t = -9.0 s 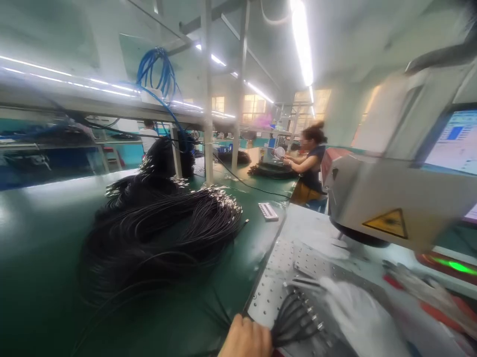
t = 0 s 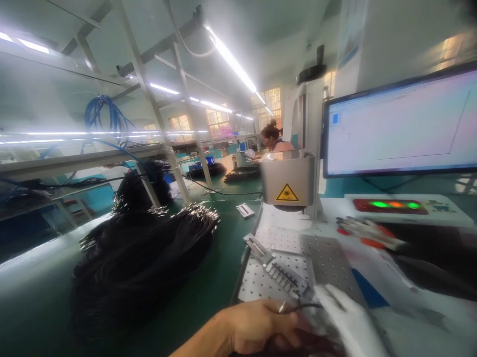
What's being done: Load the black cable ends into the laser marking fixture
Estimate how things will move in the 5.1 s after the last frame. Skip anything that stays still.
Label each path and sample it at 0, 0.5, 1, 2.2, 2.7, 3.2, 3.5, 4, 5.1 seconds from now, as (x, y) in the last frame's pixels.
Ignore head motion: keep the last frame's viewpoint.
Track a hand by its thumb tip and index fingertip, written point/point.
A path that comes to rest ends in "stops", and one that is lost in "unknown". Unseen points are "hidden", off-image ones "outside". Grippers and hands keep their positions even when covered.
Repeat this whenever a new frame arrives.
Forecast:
bunch of black cables with metal ends: (306, 322) (313, 330) (319, 337) (306, 350) outside (266, 276) (265, 277) (268, 280) (273, 289)
left hand: (304, 316)/(312, 336) (333, 354)/(322, 342) outside/(331, 351) outside outside (252, 286)/(259, 292) (268, 286)/(265, 290) (267, 288)/(262, 300) (268, 295)/(265, 304)
right hand: (315, 295)/(312, 293) (313, 294)/(304, 300) (324, 307)/(304, 302) (312, 305)/(293, 314) (304, 295)/(296, 336) (301, 251)/(295, 252) (302, 292)/(303, 275) (294, 305)/(295, 294) (311, 304)/(288, 295)

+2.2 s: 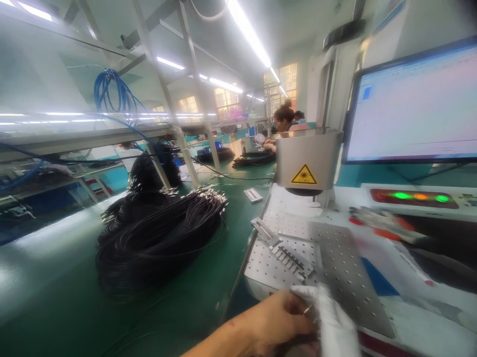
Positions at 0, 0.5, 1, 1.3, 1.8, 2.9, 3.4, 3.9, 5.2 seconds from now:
bunch of black cables with metal ends: (309, 323) (289, 331) (272, 257) (270, 257) (273, 260) (277, 268) (271, 253) stops
left hand: (332, 334)/(322, 335) (281, 354)/outside (258, 264)/(265, 270) (273, 265)/(269, 268) (272, 267)/(266, 277) (272, 274)/(269, 281) (269, 260)/(263, 268) (273, 267)/(269, 269) (270, 264)/(269, 263)
right hand: (318, 285)/(297, 291) (311, 276)/(299, 311) (310, 235)/(303, 236) (305, 273)/(308, 259) (296, 284)/(298, 275) (313, 285)/(291, 274) unknown

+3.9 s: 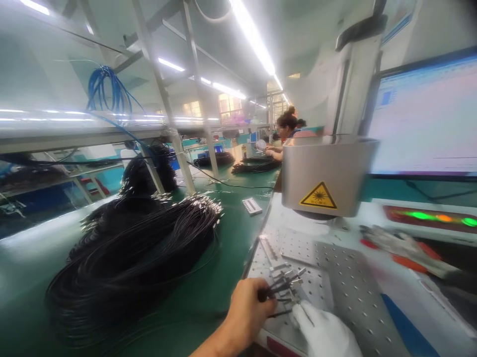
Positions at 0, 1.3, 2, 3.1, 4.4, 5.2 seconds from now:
slotted metal fixture base: hidden (287, 291) (287, 288) (285, 285) (286, 281) (281, 281)
left hand: (273, 305)/(268, 309) (269, 299)/(268, 299) (269, 302)/(266, 301) (267, 282)/(260, 290) (272, 280)/(267, 287) (263, 287)/(263, 292)

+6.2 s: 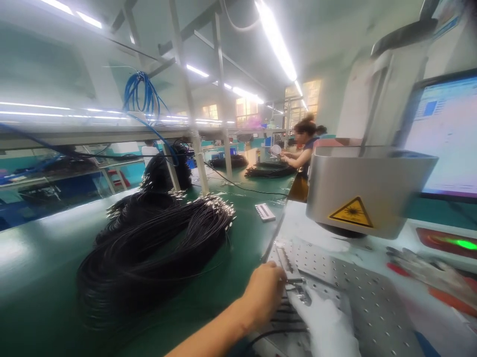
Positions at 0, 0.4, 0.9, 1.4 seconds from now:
slotted metal fixture base: (295, 294) (296, 293) (295, 293) (299, 306)
left hand: (278, 283)/(286, 287) (278, 285)/(283, 293) (277, 293)/(281, 298) (281, 295)/(281, 300)

